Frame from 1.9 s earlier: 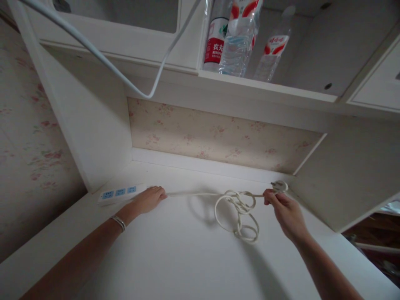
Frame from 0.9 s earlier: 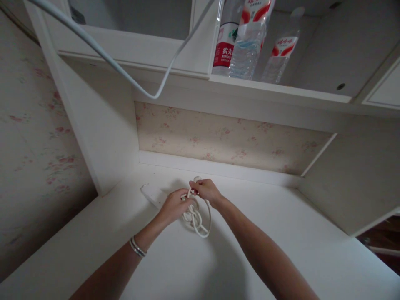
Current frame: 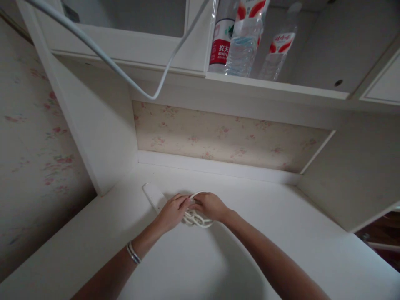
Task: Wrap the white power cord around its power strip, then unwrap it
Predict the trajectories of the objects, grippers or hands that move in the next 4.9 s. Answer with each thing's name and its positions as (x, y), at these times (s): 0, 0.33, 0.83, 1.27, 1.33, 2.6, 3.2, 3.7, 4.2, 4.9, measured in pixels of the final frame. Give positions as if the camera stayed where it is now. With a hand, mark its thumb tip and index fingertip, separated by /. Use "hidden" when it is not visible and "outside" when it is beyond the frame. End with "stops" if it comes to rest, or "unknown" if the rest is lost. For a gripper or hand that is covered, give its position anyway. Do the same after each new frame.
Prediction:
white power strip with blue sockets: (154, 197) (156, 186) (150, 180) (145, 195) (135, 200) hidden (140, 182) stops
white power cord with plug: (196, 217) (197, 216) (222, 221) (213, 202) (212, 202) (174, 178) (175, 182) stops
left hand: (189, 200)/(194, 202) (180, 196)/(180, 205) (159, 189)/(160, 191) (152, 165)/(154, 168) (154, 167)/(154, 172) unknown
right hand: (192, 206)/(191, 205) (215, 210)/(215, 215) (246, 217)/(238, 213) (238, 203)/(236, 204) (236, 203)/(235, 205) (179, 187)/(176, 188) (193, 224)/(191, 227) (201, 222)/(199, 225) (201, 229)/(199, 230) (201, 230)/(199, 231)

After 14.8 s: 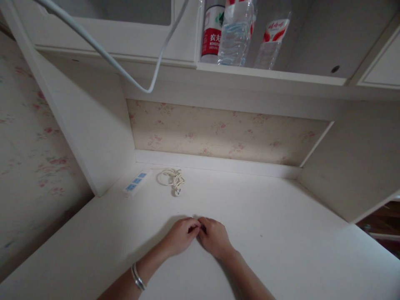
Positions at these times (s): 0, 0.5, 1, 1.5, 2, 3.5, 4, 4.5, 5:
white power cord with plug: (173, 179) (173, 179) (173, 179) (173, 179) (173, 179) (182, 195) (186, 196) stops
left hand: (198, 228)/(202, 232) (197, 229)/(203, 232) (197, 228)/(203, 231) (197, 228)/(202, 232) (198, 228)/(202, 232) (186, 210)/(186, 204) (186, 211)/(189, 207) stops
right hand: (201, 229)/(199, 228) (201, 229)/(199, 229) (201, 229)/(199, 229) (201, 229)/(199, 229) (201, 229)/(199, 228) (195, 209)/(200, 201) (196, 212)/(199, 205) (194, 212)/(195, 203) (194, 211)/(194, 202)

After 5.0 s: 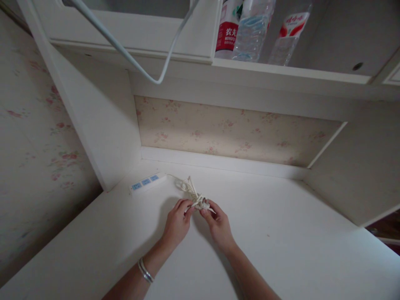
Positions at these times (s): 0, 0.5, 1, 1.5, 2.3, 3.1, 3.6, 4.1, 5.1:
white power cord with plug: (194, 194) (195, 192) (194, 192) (189, 195) (191, 195) (189, 194) (197, 200) (199, 199) (193, 203)
left hand: (193, 207)/(195, 205) (193, 207)/(196, 205) (193, 208)/(194, 208) (194, 210)/(196, 210) (197, 212)/(198, 213) (200, 211)/(197, 203) (199, 212)/(197, 207) (200, 216)/(199, 206) (192, 205)/(194, 208)
right hand: (203, 209)/(202, 200) (204, 209)/(203, 201) (203, 212)/(202, 203) (203, 214)/(198, 204) (203, 214)/(199, 200) (203, 209)/(195, 205) (211, 204)/(206, 207) (218, 200)/(215, 201) (207, 209)/(208, 199)

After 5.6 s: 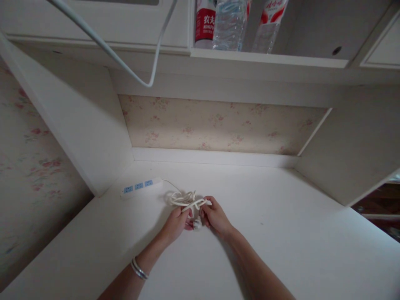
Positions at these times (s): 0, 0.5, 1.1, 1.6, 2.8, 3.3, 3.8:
white power cord with plug: (189, 203) (196, 200) (199, 200) (196, 194) (192, 193) (198, 200) (198, 197)
right hand: (201, 203)/(201, 202) (212, 203)/(207, 192) (210, 204)/(202, 200) (199, 216)/(186, 214) (197, 208)/(190, 205) (215, 193)/(209, 198) (211, 194)/(205, 191)

